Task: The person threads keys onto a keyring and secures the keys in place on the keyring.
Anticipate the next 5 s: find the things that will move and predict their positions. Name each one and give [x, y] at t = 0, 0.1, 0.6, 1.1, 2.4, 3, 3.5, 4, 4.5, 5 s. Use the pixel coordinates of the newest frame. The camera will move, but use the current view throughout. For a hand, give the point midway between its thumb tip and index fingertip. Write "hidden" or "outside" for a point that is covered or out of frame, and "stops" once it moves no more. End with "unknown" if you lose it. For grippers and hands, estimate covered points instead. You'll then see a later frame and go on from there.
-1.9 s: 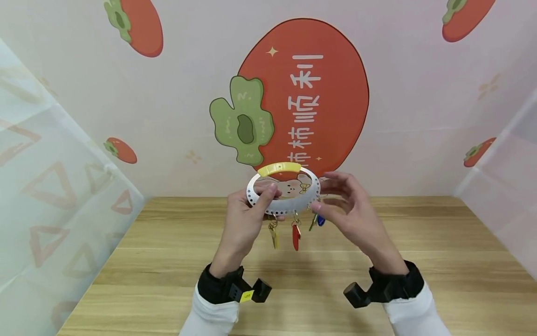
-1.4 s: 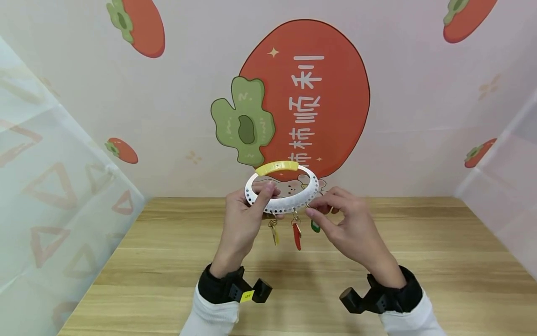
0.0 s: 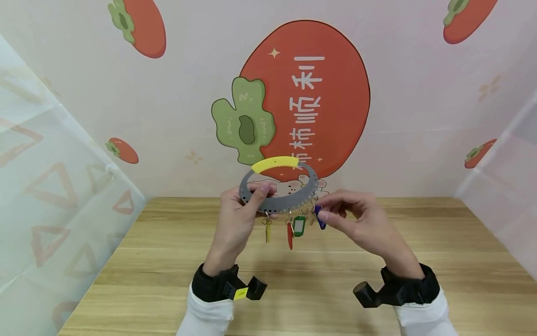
metal keyring with yellow grip and tagged keys: [282, 198] [282, 199] [295, 211] [297, 213] [303, 256] [299, 239] [296, 227] [297, 221] [303, 220] [306, 232]
left hand: [269, 190] [269, 192] [281, 205] [280, 203] [287, 246] [279, 219] [270, 214] [273, 213] [277, 212] [286, 221]
right hand: [316, 211] [321, 204] [323, 201] [324, 202] [320, 244] [317, 223] [316, 216] [318, 212] [324, 213] [326, 215]

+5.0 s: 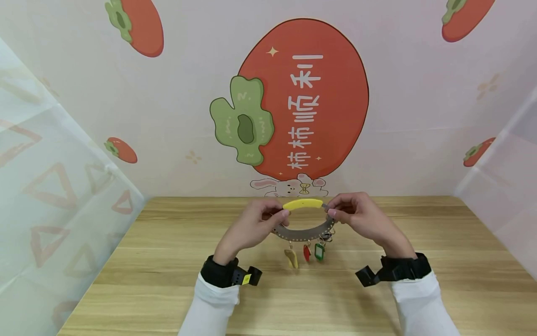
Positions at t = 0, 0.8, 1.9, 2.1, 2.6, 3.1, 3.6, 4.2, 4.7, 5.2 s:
metal keyring with yellow grip and tagged keys: [305, 231] [299, 216] [298, 220] [299, 231] [298, 235] [297, 234] [291, 234] [288, 234] stops
left hand: [285, 220] [285, 204] [275, 213] [276, 230] [276, 242] [269, 241] [258, 241] [254, 245] [263, 231] [275, 244]
right hand: [325, 214] [301, 213] [302, 232] [306, 239] [313, 240] [322, 232] [323, 231] [321, 232] [320, 232] [299, 246]

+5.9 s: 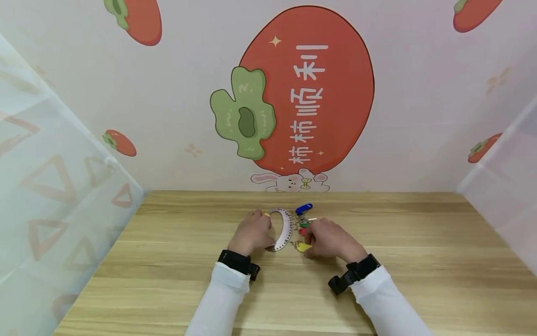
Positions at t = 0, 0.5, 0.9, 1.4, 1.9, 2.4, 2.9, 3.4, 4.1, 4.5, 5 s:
right hand: [302, 253] [304, 237] [308, 241] [308, 225] [307, 225] [309, 220] [296, 210] [298, 208] [303, 223] [284, 213] [284, 216]

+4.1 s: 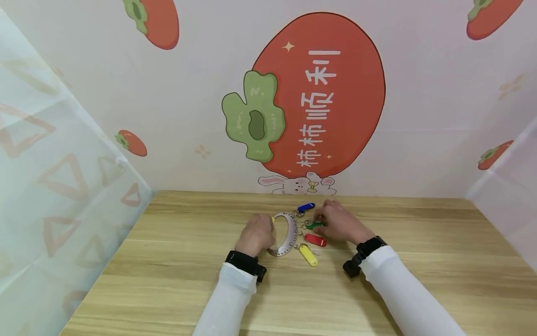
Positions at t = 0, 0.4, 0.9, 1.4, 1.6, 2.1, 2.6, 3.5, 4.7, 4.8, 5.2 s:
right hand: [309, 227] [291, 216] [291, 219] [290, 218] [291, 222] [295, 226] [298, 227] [296, 222] [312, 246] [312, 246] [304, 228]

